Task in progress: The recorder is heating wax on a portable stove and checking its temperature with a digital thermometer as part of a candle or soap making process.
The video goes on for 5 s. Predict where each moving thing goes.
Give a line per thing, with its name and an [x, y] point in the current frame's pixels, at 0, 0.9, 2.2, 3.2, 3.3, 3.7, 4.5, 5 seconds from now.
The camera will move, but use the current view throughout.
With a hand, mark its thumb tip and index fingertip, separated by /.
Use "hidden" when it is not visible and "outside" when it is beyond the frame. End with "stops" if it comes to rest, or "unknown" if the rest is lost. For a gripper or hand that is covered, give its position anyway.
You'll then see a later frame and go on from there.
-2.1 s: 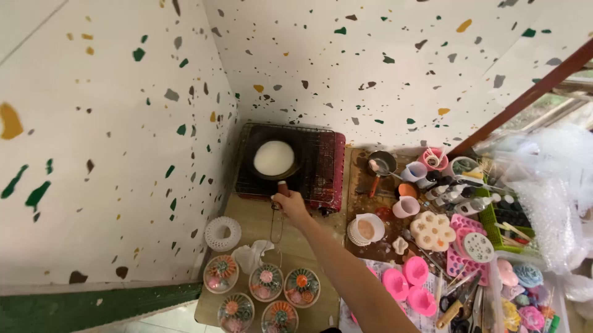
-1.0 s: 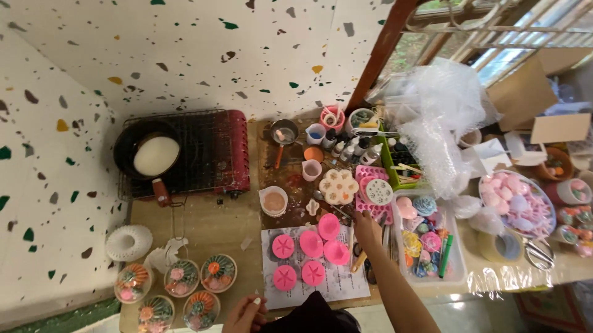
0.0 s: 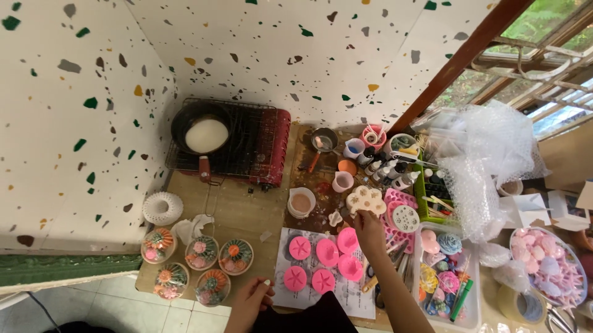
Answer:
metal spoon: [349, 217] [303, 196] [301, 203] [312, 196] [312, 197] [312, 204] [312, 199] [305, 199]
left hand: [265, 284]/[270, 286] [299, 213]/[290, 191] stops
right hand: [357, 217]/[359, 213] [307, 199]/[307, 197] [308, 214]/[301, 210] [321, 192]/[320, 191] [322, 192]/[321, 193] [328, 198]/[324, 199] [322, 197]/[320, 197] [312, 206]/[307, 201]

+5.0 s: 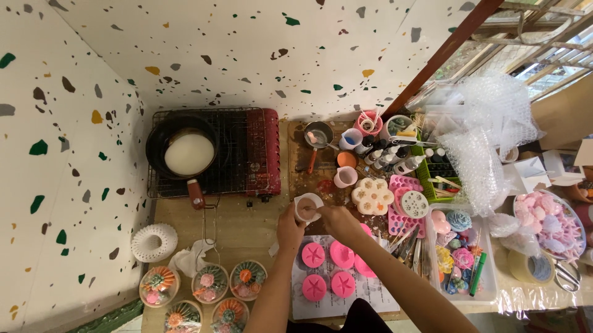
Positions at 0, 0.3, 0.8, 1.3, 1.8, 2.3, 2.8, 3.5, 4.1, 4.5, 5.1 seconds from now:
right hand: [323, 217]/[316, 212] [329, 200]/[327, 205] [332, 211]/[329, 211] [326, 203]/[326, 208] [327, 222]/[321, 209] [315, 205]/[316, 204] [330, 203]/[326, 207] [320, 218]/[321, 219] [331, 212]/[334, 211] [323, 220]/[324, 220] [327, 215]/[326, 219]

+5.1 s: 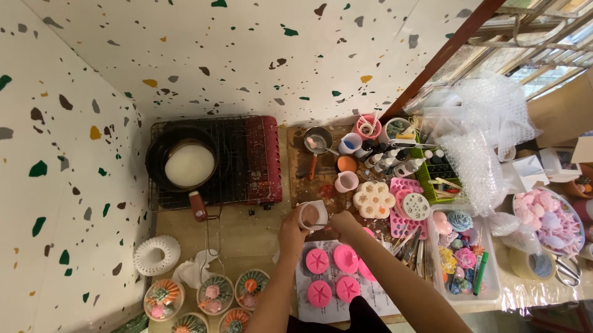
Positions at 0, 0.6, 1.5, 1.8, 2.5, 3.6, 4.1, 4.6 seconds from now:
metal spoon: [317, 225] [311, 227] [317, 210] [315, 211] [319, 217] [314, 220] [313, 230] [315, 213]
left hand: [311, 231]/[300, 204] [323, 223]/[292, 201] [317, 224]/[297, 197] [318, 225]/[300, 201] [318, 226]/[301, 203] [316, 230]/[301, 206] stops
right hand: [329, 222]/[327, 226] [327, 233]/[323, 220] [332, 225]/[327, 213] [328, 225]/[324, 214] [331, 222]/[332, 217] [326, 231]/[328, 231] [321, 243]/[322, 233] [329, 222]/[329, 218]

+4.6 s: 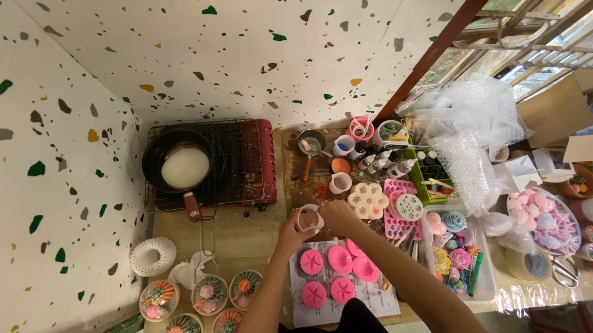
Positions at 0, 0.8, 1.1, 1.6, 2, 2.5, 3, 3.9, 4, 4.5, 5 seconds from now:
metal spoon: [312, 212] [317, 220] [318, 222] [316, 225] [323, 215] [315, 216] [312, 219] [311, 217] [313, 217] [315, 221] [321, 223]
white tissue: [190, 270] [190, 270] [190, 270] [190, 270] [190, 270] [190, 270] [190, 270] [190, 270] [190, 270] [198, 266] [161, 267]
left hand: [315, 232]/[299, 207] [315, 231]/[302, 207] [316, 228]/[301, 207] [318, 227]/[301, 204] [315, 231]/[290, 200] [306, 232]/[288, 208] [306, 284]/[300, 273] [292, 297]/[291, 287] [292, 300]/[294, 294] [185, 260]/[187, 257] [165, 277]/[158, 279]
right hand: [326, 221]/[326, 217] [312, 224]/[315, 220] [330, 214]/[332, 214] [327, 229]/[329, 232] [329, 226]/[331, 230] [326, 230]/[326, 229] [318, 219]/[319, 220] [325, 223]/[327, 222] [327, 211]/[328, 211] [326, 214]/[326, 207] [357, 230]/[358, 230]

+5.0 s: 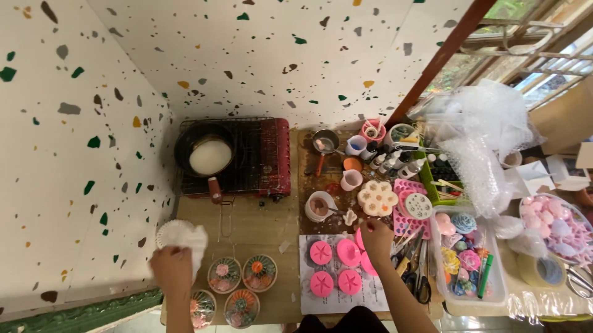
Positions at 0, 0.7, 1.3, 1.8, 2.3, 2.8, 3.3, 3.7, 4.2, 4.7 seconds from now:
metal spoon: [330, 209] [330, 209] [324, 212] [334, 216] [330, 218] [329, 217] [332, 220] stops
white tissue: [183, 244] [345, 225] [334, 222] [342, 228] [334, 227] [335, 230] [341, 232] [341, 242] [351, 227] [346, 229]
left hand: [187, 249]/[181, 251] [313, 251]/[312, 248] [295, 272]/[297, 269] [339, 227]/[346, 227] [338, 221]/[345, 221] stops
right hand: [364, 221]/[365, 221] [353, 228]/[351, 215] [340, 215]/[342, 213] [349, 227]/[353, 230] [341, 226]/[350, 228] [342, 232]/[350, 231] [347, 238]/[353, 242] [351, 246]/[358, 249] [354, 226]/[356, 221] [344, 237]/[349, 229]

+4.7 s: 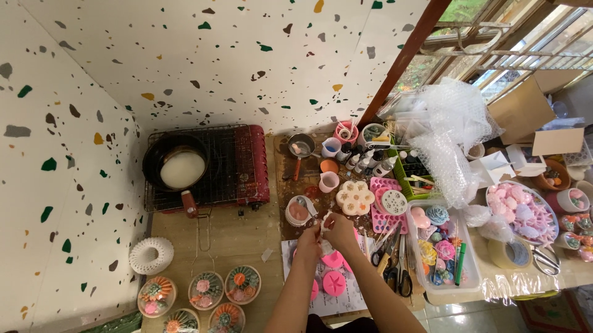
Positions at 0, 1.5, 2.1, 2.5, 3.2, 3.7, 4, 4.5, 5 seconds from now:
metal spoon: [313, 218] [310, 222] [307, 221] [308, 220] [307, 227] [305, 222] [311, 226] [312, 221] [302, 211]
white tissue: [325, 227] [308, 234] [308, 232] [320, 236] [318, 250] [314, 234] [315, 236] [316, 231] [322, 247]
left hand: [317, 220]/[320, 219] [323, 250]/[328, 247] [323, 250]/[328, 247] [317, 245]/[321, 246] [315, 234]/[321, 232] [313, 232]/[317, 228] [311, 234]/[312, 234] [311, 229]/[315, 228] [318, 242]/[319, 241]
right hand: [322, 235]/[327, 227] [313, 227]/[316, 223] [314, 225]/[315, 224] [322, 231]/[323, 229] [320, 238]/[325, 237] [319, 222]/[324, 224] [327, 235]/[331, 236] [322, 238]/[328, 242] [305, 214]/[309, 211]

